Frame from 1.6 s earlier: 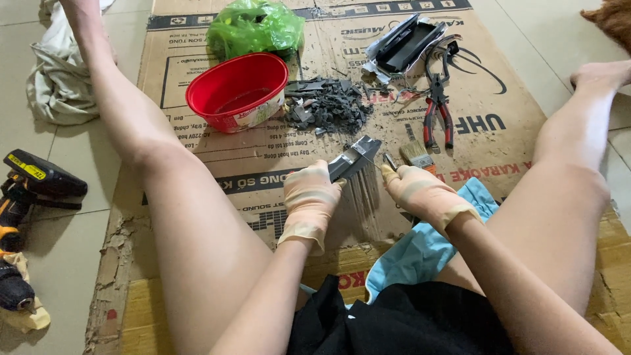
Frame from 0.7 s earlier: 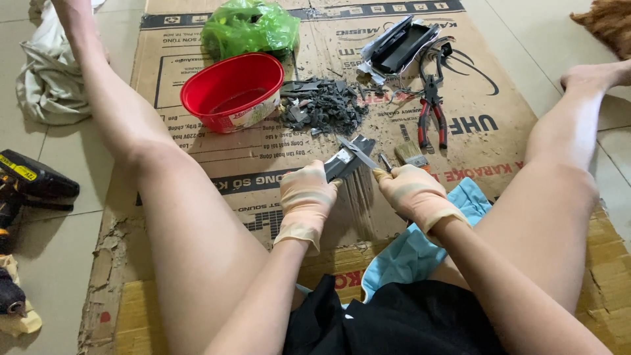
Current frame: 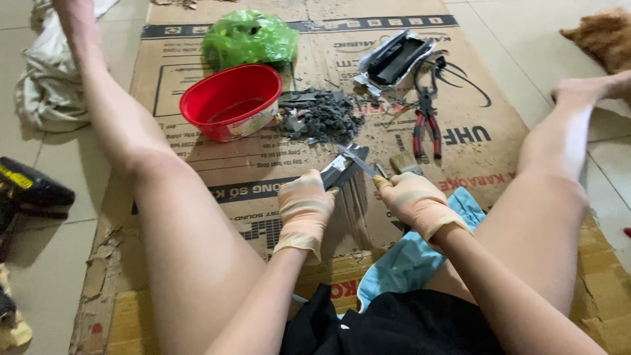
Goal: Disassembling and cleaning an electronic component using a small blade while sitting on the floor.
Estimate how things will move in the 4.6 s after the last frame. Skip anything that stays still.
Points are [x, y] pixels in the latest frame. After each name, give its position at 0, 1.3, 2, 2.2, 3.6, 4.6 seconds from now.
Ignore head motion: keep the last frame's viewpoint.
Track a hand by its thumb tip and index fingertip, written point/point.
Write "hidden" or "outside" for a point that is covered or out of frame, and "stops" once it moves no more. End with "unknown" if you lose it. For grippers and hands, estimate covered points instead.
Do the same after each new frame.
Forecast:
small knife with yellow handle: [371, 172] [404, 139] [401, 164] [369, 182] [368, 172] [362, 161]
right hand: [380, 184]/[386, 198] [407, 141]/[412, 162] [408, 169]/[413, 183] [383, 191]/[387, 199] [378, 179]/[386, 193] [375, 175]/[376, 191]

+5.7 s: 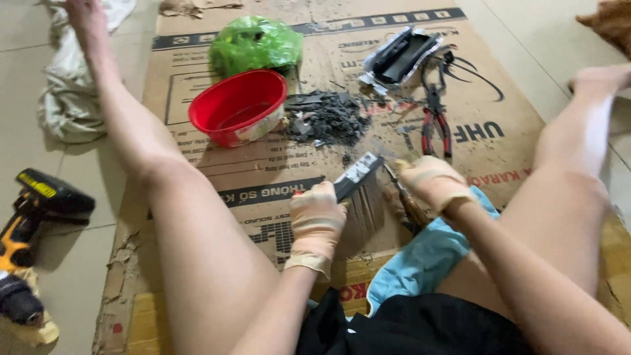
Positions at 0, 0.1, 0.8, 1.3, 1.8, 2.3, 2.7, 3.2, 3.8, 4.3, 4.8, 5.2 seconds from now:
small knife with yellow handle: [394, 161] [400, 156] [388, 175] [383, 178] [383, 183] [391, 181] [399, 174] [406, 173] [405, 172] [400, 168] [392, 171] [385, 175]
right hand: [396, 169]/[405, 186] [404, 170]/[408, 185] [403, 183]/[400, 195] [392, 187]/[392, 198] [390, 189]/[394, 199] [405, 194]/[398, 206] [408, 187]/[405, 195] [406, 181]/[417, 190] [407, 179]/[414, 188] [405, 176]/[412, 191] [394, 179]/[403, 194] [396, 185]/[403, 198]

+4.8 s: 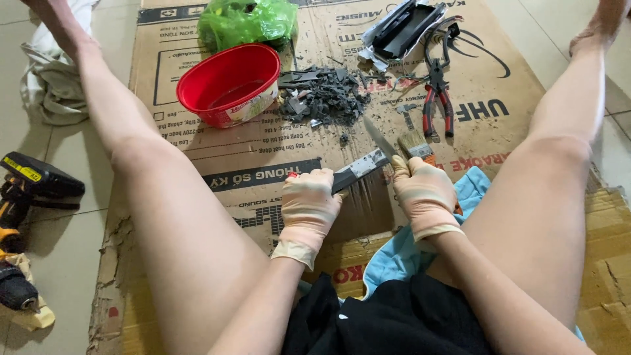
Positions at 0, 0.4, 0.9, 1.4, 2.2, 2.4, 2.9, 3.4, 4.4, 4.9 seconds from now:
small knife with yellow handle: [391, 154] [384, 158] [386, 161] [386, 162] [394, 164] [397, 164] [393, 167] [389, 172] [389, 171] [390, 178]
right hand: [393, 162]/[403, 178] [395, 168]/[403, 182] [396, 169]/[406, 184] [396, 173]/[405, 185] [401, 173]/[410, 184] [403, 176]/[410, 185] [402, 177]/[411, 190] [403, 185]/[409, 192] [403, 189]/[408, 189] [404, 191]/[408, 191]

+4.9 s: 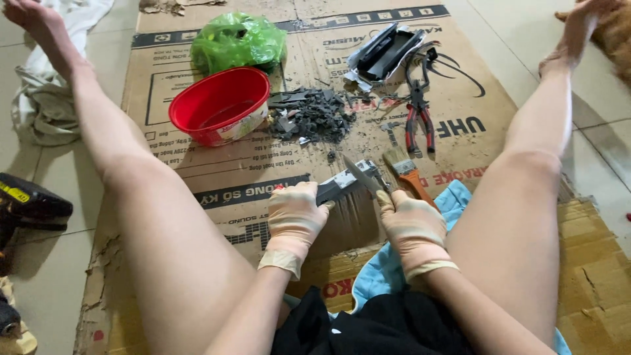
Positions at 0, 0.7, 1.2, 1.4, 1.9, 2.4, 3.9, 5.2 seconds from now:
dark gray rectangular electronic module: [336, 184] [334, 176] [292, 165] [289, 159] [293, 152] [309, 158] [323, 170] [324, 170]
small knife with yellow handle: [376, 190] [386, 163] [329, 155] [322, 152] [328, 151] [339, 154] [353, 163] [350, 157]
left hand: [324, 206]/[314, 194] [318, 199]/[308, 181] [295, 173]/[284, 169] [292, 165]/[279, 164] [298, 160]/[284, 156] [314, 165]/[301, 163] [328, 176]/[314, 177] [330, 178]/[316, 177]
right hand: [389, 202]/[393, 202] [384, 167]/[379, 173] [330, 157]/[328, 162] [327, 156]/[326, 168] [331, 155]/[336, 171] [341, 160]/[348, 175] [359, 169]/[369, 182] [359, 167]/[366, 175]

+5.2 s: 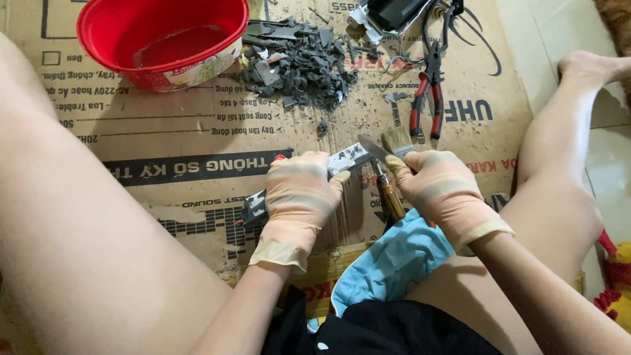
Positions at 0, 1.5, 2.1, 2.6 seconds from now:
small knife with yellow handle: [384, 156] [383, 157] [379, 168] [378, 168]

